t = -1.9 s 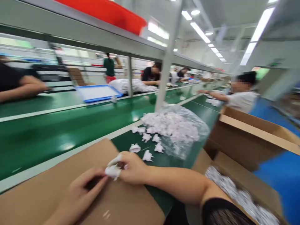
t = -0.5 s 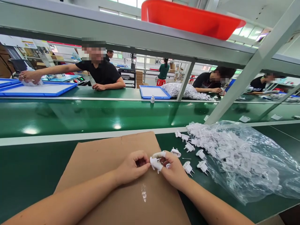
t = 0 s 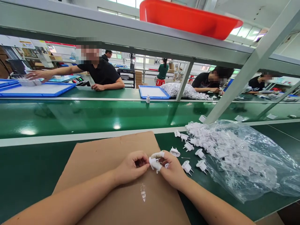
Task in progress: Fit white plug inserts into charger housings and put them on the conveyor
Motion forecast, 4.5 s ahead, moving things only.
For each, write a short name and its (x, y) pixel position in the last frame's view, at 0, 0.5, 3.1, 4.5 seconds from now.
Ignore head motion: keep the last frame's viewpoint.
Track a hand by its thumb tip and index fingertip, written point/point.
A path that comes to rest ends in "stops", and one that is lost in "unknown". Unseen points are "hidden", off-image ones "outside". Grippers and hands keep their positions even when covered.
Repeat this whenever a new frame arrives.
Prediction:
handful of white plug inserts: (156, 164) (155, 164) (153, 161) (161, 155)
right hand: (152, 163)/(151, 161) (151, 164)/(150, 161) (148, 165)/(147, 158) (155, 155)/(158, 141)

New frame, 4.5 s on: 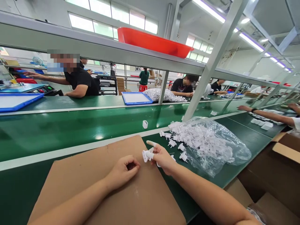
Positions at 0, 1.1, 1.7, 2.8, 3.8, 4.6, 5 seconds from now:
white charger housing: (145, 124) (145, 124) (145, 124) (127, 144) (132, 162) (133, 162) (129, 163)
handful of white plug inserts: (148, 155) (174, 113) (161, 153) (149, 157) (145, 160) (147, 169) (137, 161)
left hand: (138, 167)/(138, 169) (139, 168)/(138, 171) (139, 169)/(140, 170) (135, 150)/(131, 140) (139, 167)/(137, 160) (139, 168)/(137, 161) (138, 167)/(137, 163)
right hand: (143, 155)/(144, 143) (167, 111)/(166, 113) (164, 151)/(160, 146) (147, 163)/(144, 154) (146, 160)/(142, 157) (144, 170)/(142, 167) (140, 159)/(133, 156)

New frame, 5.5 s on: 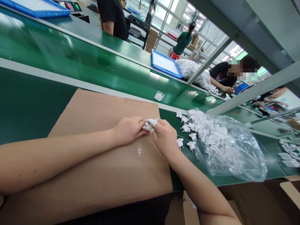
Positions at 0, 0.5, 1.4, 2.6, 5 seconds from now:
white charger housing: (147, 126) (139, 93) (121, 80) stops
white charger housing: (159, 96) (159, 96) (148, 92) (148, 126) hidden
handful of white plug inserts: (151, 126) (182, 115) (153, 134) (154, 126) (159, 123)
left hand: (149, 132)/(146, 128) (144, 99)/(138, 97) (146, 97)/(149, 92) (153, 132)/(151, 129) unknown
right hand: (155, 128)/(150, 131) (182, 119)/(179, 112) (154, 136)/(149, 128) (158, 127)/(152, 121) (157, 129)/(160, 126)

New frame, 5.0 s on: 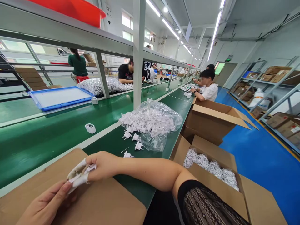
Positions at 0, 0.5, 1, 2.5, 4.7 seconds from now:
white charger housing: (90, 128) (90, 128) (90, 128) (89, 176) outside
handful of white plug inserts: (81, 177) (87, 168) (88, 170) (94, 182) (87, 178)
right hand: (85, 183)/(83, 178) (73, 184)/(75, 171) (76, 179)/(79, 168) (85, 194)/(87, 183) (86, 179)/(77, 179)

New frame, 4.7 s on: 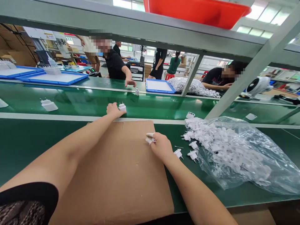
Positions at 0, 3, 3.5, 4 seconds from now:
handful of white plug inserts: (150, 140) (150, 145) (150, 147) (154, 138)
right hand: (150, 140)/(146, 136) (145, 134)/(141, 139) (145, 138)/(145, 143) (150, 132)/(147, 133)

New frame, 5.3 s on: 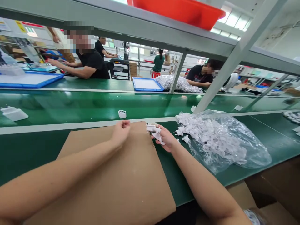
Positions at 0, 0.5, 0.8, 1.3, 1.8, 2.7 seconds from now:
white charger housing: (122, 114) (120, 115) (132, 131) (134, 137) stops
handful of white plug inserts: (155, 132) (143, 143) (143, 146) (143, 152) (139, 135) (142, 137)
left hand: (129, 127)/(130, 122) (124, 117)/(124, 114) (137, 135)/(137, 128) (136, 143)/(135, 135) (137, 144)/(137, 139) (136, 140)/(133, 142)
right hand: (153, 129)/(150, 125) (149, 145)/(148, 148) (150, 147)/(150, 153) (142, 153)/(143, 150) (142, 137)/(137, 134) (139, 138)/(136, 131)

